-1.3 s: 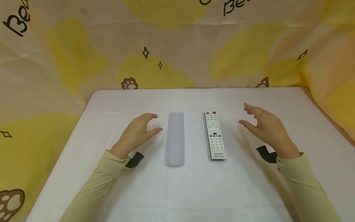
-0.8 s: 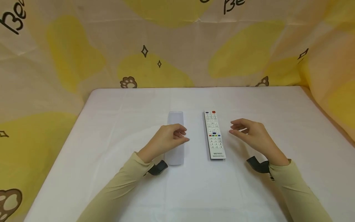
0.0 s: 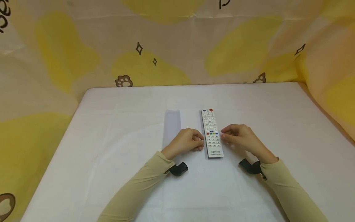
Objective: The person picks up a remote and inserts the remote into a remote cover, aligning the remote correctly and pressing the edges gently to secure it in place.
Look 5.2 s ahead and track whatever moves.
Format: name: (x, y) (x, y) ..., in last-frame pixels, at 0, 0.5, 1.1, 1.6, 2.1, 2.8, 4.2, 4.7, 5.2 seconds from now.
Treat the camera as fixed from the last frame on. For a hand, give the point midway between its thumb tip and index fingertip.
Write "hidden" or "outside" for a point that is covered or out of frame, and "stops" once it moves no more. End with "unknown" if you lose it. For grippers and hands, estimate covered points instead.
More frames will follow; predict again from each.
white and purple remote control: (212, 133) (212, 133) (211, 134) (211, 133) (211, 130) (211, 130) (213, 126) stops
left hand: (202, 143) (205, 146) (204, 146) (204, 146) (204, 143) (205, 144) (211, 142) stops

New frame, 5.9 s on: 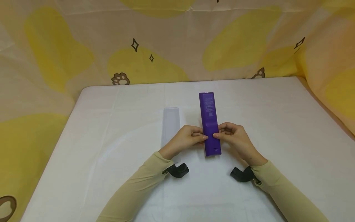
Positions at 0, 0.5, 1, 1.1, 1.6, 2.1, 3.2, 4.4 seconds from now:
white and purple remote control: (210, 124) (209, 125) (209, 126) (209, 127) (208, 130) (208, 130) (209, 132) (209, 134)

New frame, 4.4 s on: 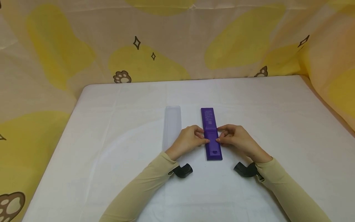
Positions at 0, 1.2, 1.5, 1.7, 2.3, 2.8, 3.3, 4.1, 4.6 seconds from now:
translucent silicone remote cover: (172, 132) (172, 132) (172, 132) (172, 132) (172, 132) (175, 135) (176, 135) (179, 135) (179, 138)
left hand: (204, 137) (179, 124) (165, 127) (161, 129) (162, 135) (167, 138) (169, 137) (172, 140) (172, 137)
right hand: (216, 136) (201, 134) (192, 134) (187, 134) (182, 136) (183, 137) (183, 137) (184, 133) (182, 136)

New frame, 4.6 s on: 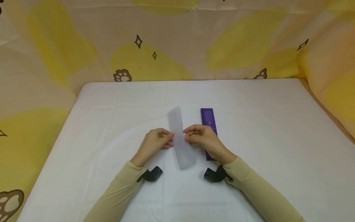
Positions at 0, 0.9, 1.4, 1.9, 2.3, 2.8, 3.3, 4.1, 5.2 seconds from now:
translucent silicone remote cover: (181, 138) (176, 140) (171, 140) (175, 138) (176, 141) (177, 135) (181, 130) (178, 130) (180, 133)
left hand: (172, 137) (172, 137) (160, 136) (166, 133) (173, 136) (173, 130) (176, 127) (173, 126) (176, 128)
right hand: (183, 136) (177, 140) (181, 137) (182, 138) (182, 139) (184, 136) (191, 133) (211, 129) (214, 133)

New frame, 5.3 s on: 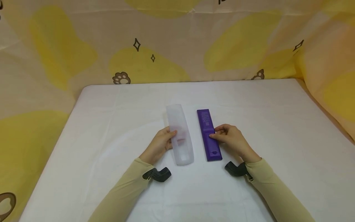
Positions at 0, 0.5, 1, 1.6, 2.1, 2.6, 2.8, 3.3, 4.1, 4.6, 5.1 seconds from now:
white and purple remote control: (209, 134) (209, 134) (207, 134) (208, 135) (208, 135) (208, 136) (207, 136) (203, 136) (202, 134) (203, 135) (200, 137)
right hand: (212, 134) (208, 136) (208, 139) (208, 138) (208, 140) (209, 139) (208, 139) (205, 140) (203, 137) (203, 136) (201, 139)

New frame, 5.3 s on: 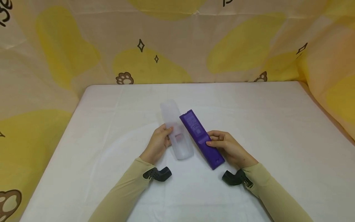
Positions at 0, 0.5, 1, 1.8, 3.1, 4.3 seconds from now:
white and purple remote control: (202, 139) (201, 143) (200, 145) (201, 148) stops
translucent silicone remote cover: (177, 129) (171, 123) (168, 120) (167, 119) stops
left hand: (172, 127) (166, 122) (165, 118) stops
right hand: (203, 141) (202, 144) (200, 145) (199, 147) stops

